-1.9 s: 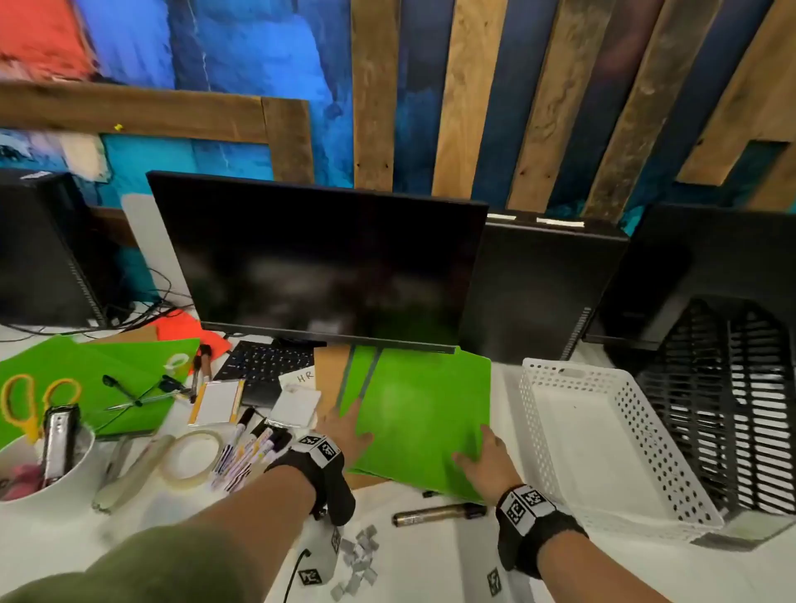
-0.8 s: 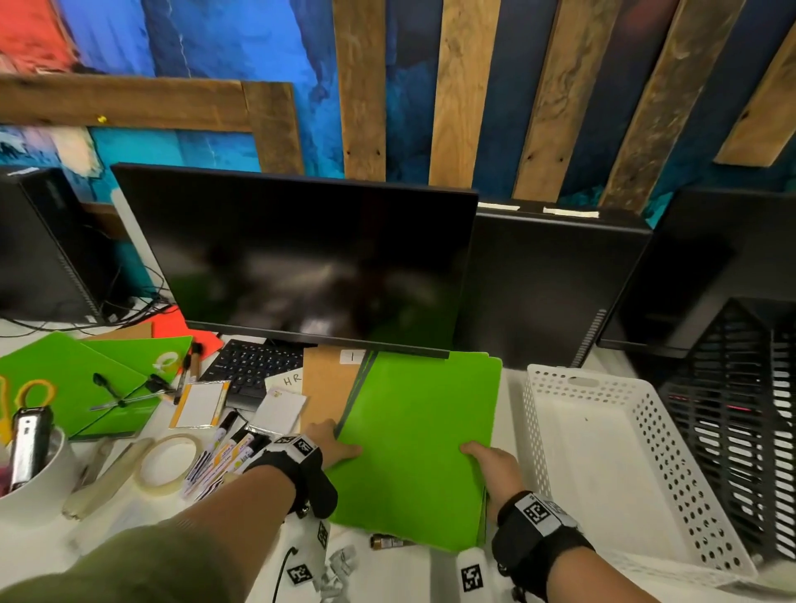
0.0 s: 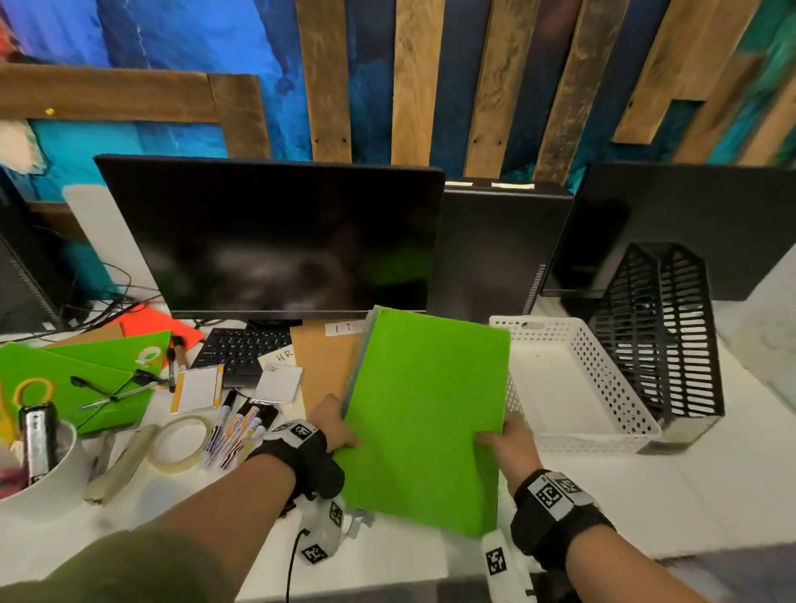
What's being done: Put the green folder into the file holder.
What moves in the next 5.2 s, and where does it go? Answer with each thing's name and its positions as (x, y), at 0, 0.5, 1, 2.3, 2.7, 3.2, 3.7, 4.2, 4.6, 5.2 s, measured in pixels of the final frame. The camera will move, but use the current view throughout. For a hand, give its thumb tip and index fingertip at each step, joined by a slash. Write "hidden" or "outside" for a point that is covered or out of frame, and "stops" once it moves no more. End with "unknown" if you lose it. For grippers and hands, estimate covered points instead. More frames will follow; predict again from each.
green folders with a letter mark: (425, 416) (480, 384) (492, 406) (681, 319) outside (772, 259) (692, 310) (669, 330) stops
left hand: (362, 440)/(337, 409) (405, 426)/(397, 402) (424, 435)/(407, 403) (579, 369)/(568, 326) (653, 354)/(644, 320) (671, 353)/(678, 311) (635, 351)/(671, 314) (638, 354)/(668, 316) (641, 364)/(670, 317) (610, 369)/(596, 345)
right hand: (474, 439)/(472, 413) (545, 425)/(554, 397) (552, 435)/(558, 401) (785, 393)/(785, 368) outside outside (758, 359)/(750, 372) (728, 371)/(716, 381) (727, 374)/(722, 381) (697, 387)/(721, 375)

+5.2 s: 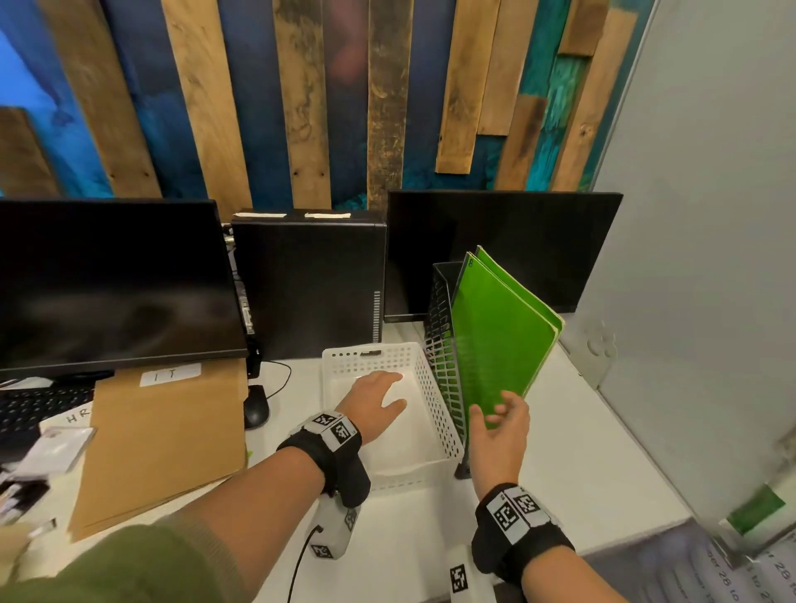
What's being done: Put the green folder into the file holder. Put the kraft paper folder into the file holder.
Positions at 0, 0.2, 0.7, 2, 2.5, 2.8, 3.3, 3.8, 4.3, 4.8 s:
kraft paper folders labeled IT: (164, 435) (164, 435) (164, 435) (186, 442) (209, 453) (219, 454) (213, 458) (188, 452) (196, 444) (215, 442)
left hand: (403, 395)/(399, 370) (348, 400)/(344, 386) (202, 441)/(202, 432) (129, 451)/(94, 443) (143, 469)/(125, 456) (150, 474)/(145, 449) (133, 461)/(114, 447) (114, 457)/(107, 445) (116, 451)/(108, 436) (133, 453)/(128, 437)
right hand: (476, 405)/(498, 390) (423, 412)/(438, 396) (291, 428)/(298, 418) (241, 449)/(248, 431) (260, 457)/(267, 447) (269, 457)/(277, 439) (268, 446)/(271, 433) (227, 436)/(238, 428) (239, 436)/(245, 428) (257, 441)/(265, 430)

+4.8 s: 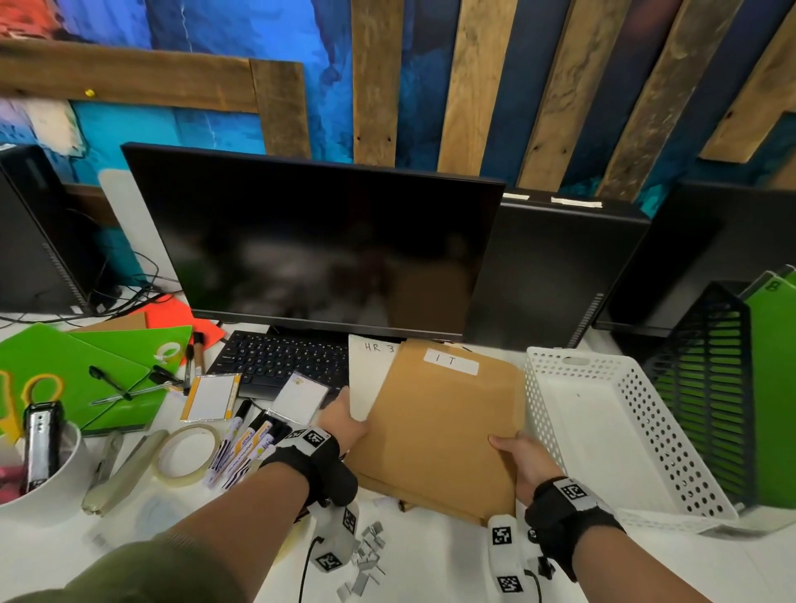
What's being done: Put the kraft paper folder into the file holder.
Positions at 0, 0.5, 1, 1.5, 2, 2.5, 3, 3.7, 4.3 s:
kraft paper folders labeled IT: (440, 428) (451, 473) (503, 479) (569, 501) (599, 493) outside outside outside outside
left hand: (371, 422)/(360, 403) (384, 453)/(370, 422) (425, 449)/(426, 425) (472, 475)/(466, 436) (500, 451)/(496, 422) (647, 455)/(626, 395) (751, 457)/(746, 415) (738, 471)/(750, 421) (748, 478)/(739, 425)
right hand: (484, 439)/(484, 426) (491, 487)/(495, 462) (556, 519)/(562, 485) (626, 543)/(630, 503) (663, 545)/(646, 518) outside outside outside (788, 476)/(784, 474)

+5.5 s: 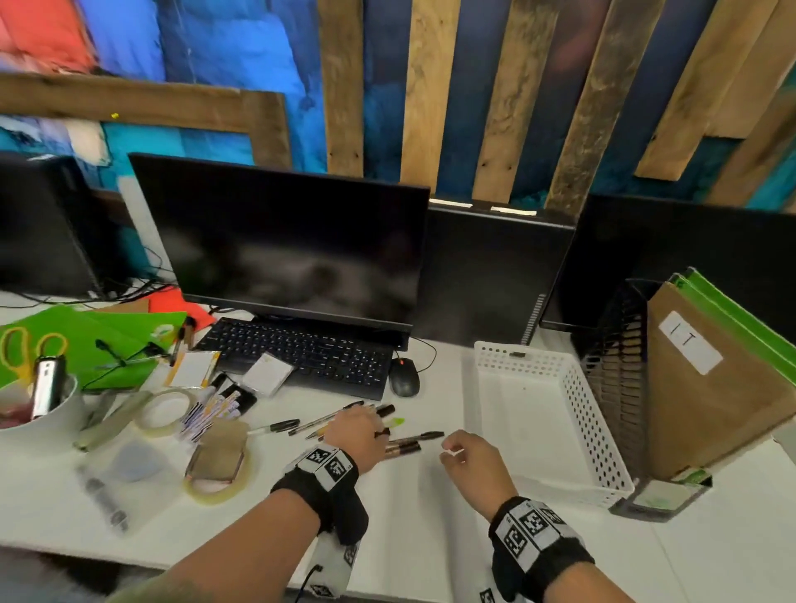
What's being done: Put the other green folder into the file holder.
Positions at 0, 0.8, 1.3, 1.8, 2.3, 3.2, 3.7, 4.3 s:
green folders with a white scuff: (75, 344) (75, 344) (75, 344) (75, 344) (75, 344) (75, 344) (47, 366) (57, 358)
left hand: (384, 429)/(380, 424) (253, 451)/(254, 423) (231, 423)/(228, 401) (134, 376)/(127, 367) (11, 321)/(10, 311) (19, 404)/(21, 379) (6, 395)/outside outside
right hand: (442, 455)/(439, 450) (317, 463)/(312, 464) (299, 436)/(296, 434) (195, 404)/(189, 407) (120, 383)/(117, 383) (111, 372)/(107, 353) (124, 383)/(122, 369) (139, 385)/(148, 369)

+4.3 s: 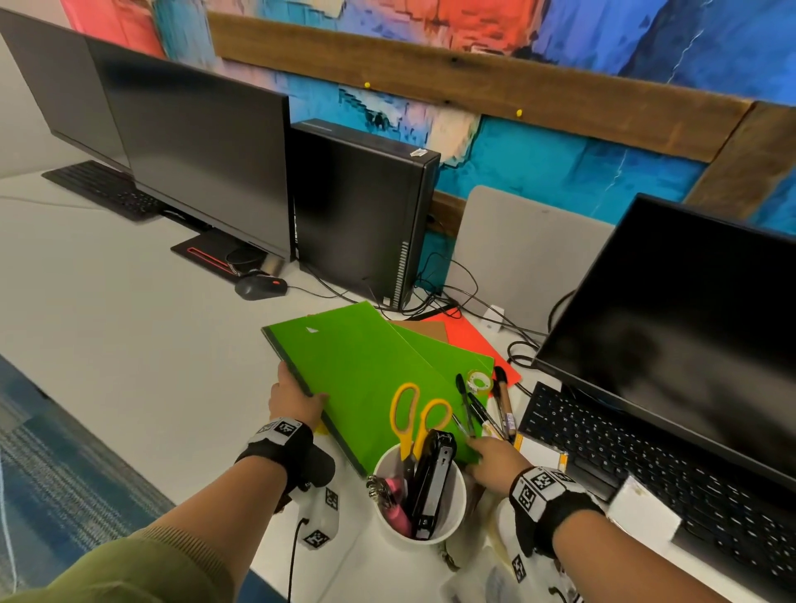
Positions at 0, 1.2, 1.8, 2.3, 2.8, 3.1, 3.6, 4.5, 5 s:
green folders with a white scuff: (366, 379) (367, 384) (371, 385) (370, 377) (363, 331) (382, 310) (419, 324) (442, 318) (573, 315)
left hand: (325, 396)/(284, 367) (325, 392)/(291, 368) (336, 396)/(312, 377) (333, 383)/(323, 388) (321, 328)/(320, 319) (332, 312)/(332, 306) (348, 321)/(356, 299) (378, 323)/(357, 298) (484, 317)/(455, 281)
right hand: (468, 461)/(463, 432) (472, 465)/(459, 437) (475, 472)/(450, 441) (475, 472)/(453, 440) (480, 448)/(475, 425) (479, 394)/(489, 372) (486, 350)/(485, 331) (512, 360)/(507, 338) (666, 390)/(668, 360)

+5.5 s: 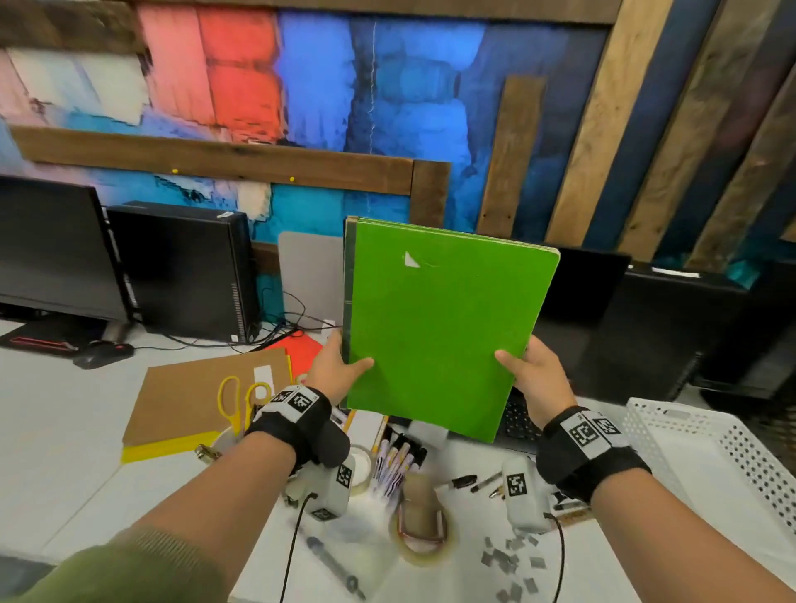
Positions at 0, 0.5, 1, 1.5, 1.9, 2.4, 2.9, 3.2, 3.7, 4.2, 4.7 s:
green folders with a white scuff: (443, 326) (549, 408) (583, 439) (669, 449) outside outside outside outside outside outside outside
left hand: (374, 357)/(351, 332) (465, 416)/(449, 383) (498, 431)/(486, 397) (576, 435)/(571, 406) (714, 452)/(708, 437) outside outside outside outside outside outside
right hand: (495, 352)/(491, 327) (617, 423)/(605, 405) (655, 446)/(646, 441) (762, 469)/(751, 462) outside outside outside outside outside outside outside

